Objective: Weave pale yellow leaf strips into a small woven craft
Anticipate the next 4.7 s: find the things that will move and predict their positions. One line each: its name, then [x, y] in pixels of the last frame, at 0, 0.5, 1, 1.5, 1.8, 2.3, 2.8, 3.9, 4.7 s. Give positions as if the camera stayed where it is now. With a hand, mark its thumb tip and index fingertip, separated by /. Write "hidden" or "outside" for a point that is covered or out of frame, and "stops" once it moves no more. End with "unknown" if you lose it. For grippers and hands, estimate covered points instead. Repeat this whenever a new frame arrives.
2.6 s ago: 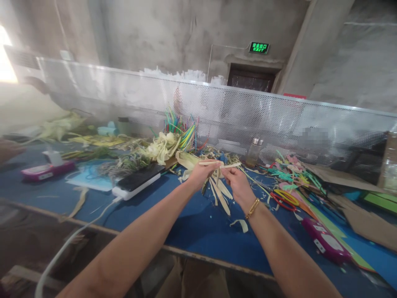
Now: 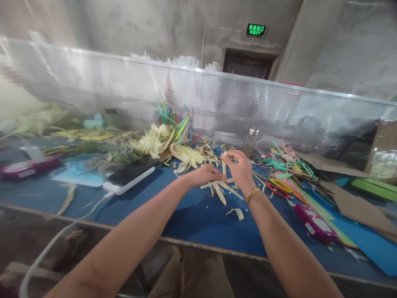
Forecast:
pale yellow woven leaf strips: [225, 175] [216, 156] [214, 157] [218, 159] [216, 155] [213, 155] [215, 158] [220, 165] [218, 158]
right hand: [224, 156]/[227, 156] [215, 162]/[217, 167] [217, 160]/[216, 166] [218, 161]/[216, 168] [215, 162]/[213, 169] [214, 163]/[212, 170] [222, 156]/[222, 164] [220, 161]/[220, 164] [225, 156]/[226, 159]

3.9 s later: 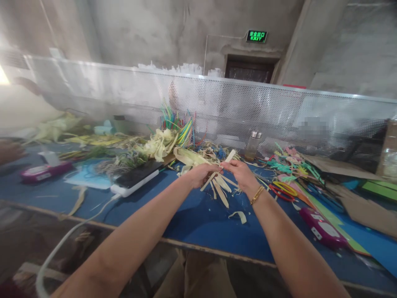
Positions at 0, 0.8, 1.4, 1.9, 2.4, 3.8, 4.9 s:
left hand: [222, 169]/[222, 172] [222, 166]/[223, 163] [221, 168]/[221, 172] [226, 167]/[224, 172] [226, 166]/[227, 172] [226, 169]/[226, 175] [225, 167]/[226, 168]
right hand: [223, 164]/[222, 167] [227, 159]/[229, 161] [233, 159]/[230, 163] [225, 162]/[227, 167] [230, 158]/[233, 164] [227, 159]/[229, 166] [241, 152]/[237, 158]

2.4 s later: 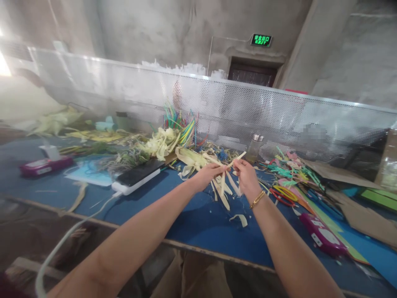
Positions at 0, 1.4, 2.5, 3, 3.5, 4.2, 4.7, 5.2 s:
pale yellow woven leaf strips: [226, 168] [227, 170] [227, 170] [226, 169] [225, 172] [221, 161] [228, 169] [227, 168]
left hand: [228, 168]/[228, 173] [227, 171]/[228, 177] [227, 169]/[227, 169] [227, 170]/[227, 175] [227, 173]/[223, 176] [221, 160]/[223, 162] [227, 168]/[228, 172] [227, 169]/[227, 173]
right hand: [232, 160]/[234, 166] [229, 161]/[231, 168] [244, 155]/[238, 160] [226, 167]/[227, 171] [227, 165]/[228, 169] [228, 167]/[228, 162] [227, 164]/[228, 167] [230, 161]/[232, 168]

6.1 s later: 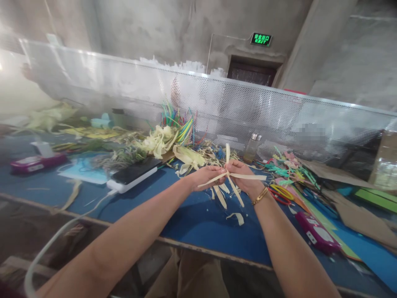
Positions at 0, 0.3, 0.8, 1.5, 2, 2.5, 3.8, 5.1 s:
pale yellow woven leaf strips: [228, 173] [228, 166] [223, 168] [223, 161] [220, 162] [222, 169] [222, 166] [223, 165]
left hand: [226, 171]/[227, 176] [227, 171]/[229, 167] [224, 168]/[224, 171] [222, 163]/[223, 163] [220, 161]/[222, 163] [225, 169]/[221, 171] [222, 162]/[224, 169] [225, 168]/[226, 168]
right hand: [227, 166]/[228, 169] [230, 161]/[232, 165] [226, 163]/[228, 167] [228, 161]/[230, 164] [245, 155]/[233, 160] [224, 164]/[223, 166] [228, 161]/[223, 165] [228, 165]/[225, 163]

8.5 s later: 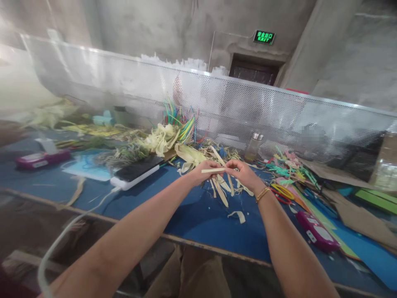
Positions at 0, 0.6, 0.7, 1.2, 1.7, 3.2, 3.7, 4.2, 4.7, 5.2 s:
pale yellow woven leaf strips: [225, 168] [250, 157] [249, 157] [231, 162] [224, 163] stops
left hand: [227, 170]/[224, 175] [222, 168]/[221, 172] [218, 167]/[217, 171] [225, 166]/[226, 162] [224, 163]/[223, 170] [223, 162]/[222, 164] [223, 161]/[220, 160] [223, 161]/[221, 161] [225, 164]/[222, 163] [226, 163]/[222, 162]
right hand: [226, 170]/[226, 170] [248, 157]/[251, 160] [249, 156]/[251, 159] [230, 164]/[230, 162] [228, 165]/[228, 165] [224, 166]/[223, 166] [229, 161]/[228, 161] [225, 163]/[227, 163] stops

